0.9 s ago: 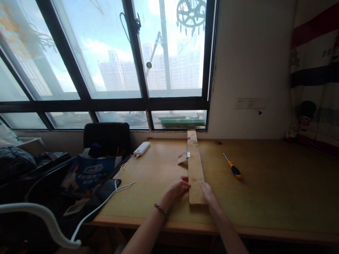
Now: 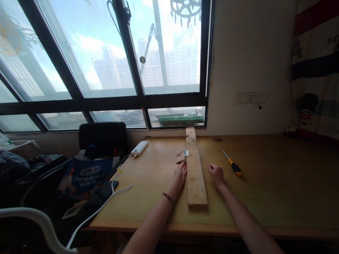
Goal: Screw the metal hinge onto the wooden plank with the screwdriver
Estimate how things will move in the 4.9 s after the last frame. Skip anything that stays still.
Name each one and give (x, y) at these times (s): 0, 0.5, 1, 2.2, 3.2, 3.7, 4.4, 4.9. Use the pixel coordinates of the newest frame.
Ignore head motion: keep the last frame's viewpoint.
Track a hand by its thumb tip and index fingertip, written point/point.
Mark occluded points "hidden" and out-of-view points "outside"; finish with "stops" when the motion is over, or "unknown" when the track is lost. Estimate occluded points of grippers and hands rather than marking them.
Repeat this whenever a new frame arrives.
yellow and black screwdriver: (233, 164) (233, 164) (230, 161) (228, 158) (198, 138) (195, 137) stops
left hand: (185, 163)/(185, 162) (184, 154)/(188, 154) stops
right hand: (207, 162)/(209, 171) (208, 161)/(209, 170) (229, 164)/(231, 160) (236, 153)/(236, 156) (195, 137)/(200, 135) (191, 136)/(197, 134) stops

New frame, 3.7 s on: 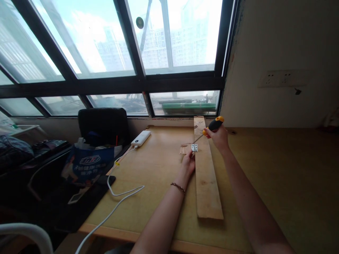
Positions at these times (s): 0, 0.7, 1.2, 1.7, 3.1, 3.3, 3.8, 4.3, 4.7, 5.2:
right hand: (204, 128)/(211, 126) (203, 129)/(210, 126) (202, 129)/(210, 126) (202, 129)/(210, 126) (199, 132)/(207, 130) (198, 131)/(203, 129) (201, 129)/(207, 129) stops

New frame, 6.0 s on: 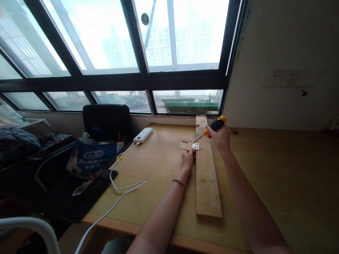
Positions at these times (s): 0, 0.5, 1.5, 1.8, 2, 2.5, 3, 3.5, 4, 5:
yellow and black screwdriver: (210, 129) (209, 130) (209, 130) (208, 130) (207, 129) (207, 130) (209, 131) (235, 147) (234, 165) (234, 163)
right hand: (206, 125)/(213, 125) (204, 127)/(212, 125) (204, 128)/(212, 126) (203, 129)/(211, 126) (203, 130)/(209, 126) (202, 129)/(208, 127) (206, 125)/(213, 125) (230, 137)/(234, 143) (227, 156)/(230, 157) (192, 152)/(195, 138)

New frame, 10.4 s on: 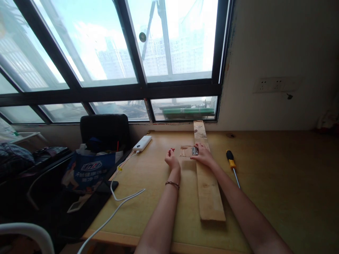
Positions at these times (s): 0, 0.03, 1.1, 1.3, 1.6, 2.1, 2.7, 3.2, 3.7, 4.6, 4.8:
left hand: (174, 150)/(175, 149) (172, 150)/(173, 149) (194, 150)/(193, 148) (193, 149)/(192, 148) (193, 147)/(192, 147) (193, 147)/(192, 147) (193, 147)/(192, 146) (194, 149)/(193, 147) (194, 150)/(193, 147) (193, 147)/(193, 146) (193, 146)/(193, 146)

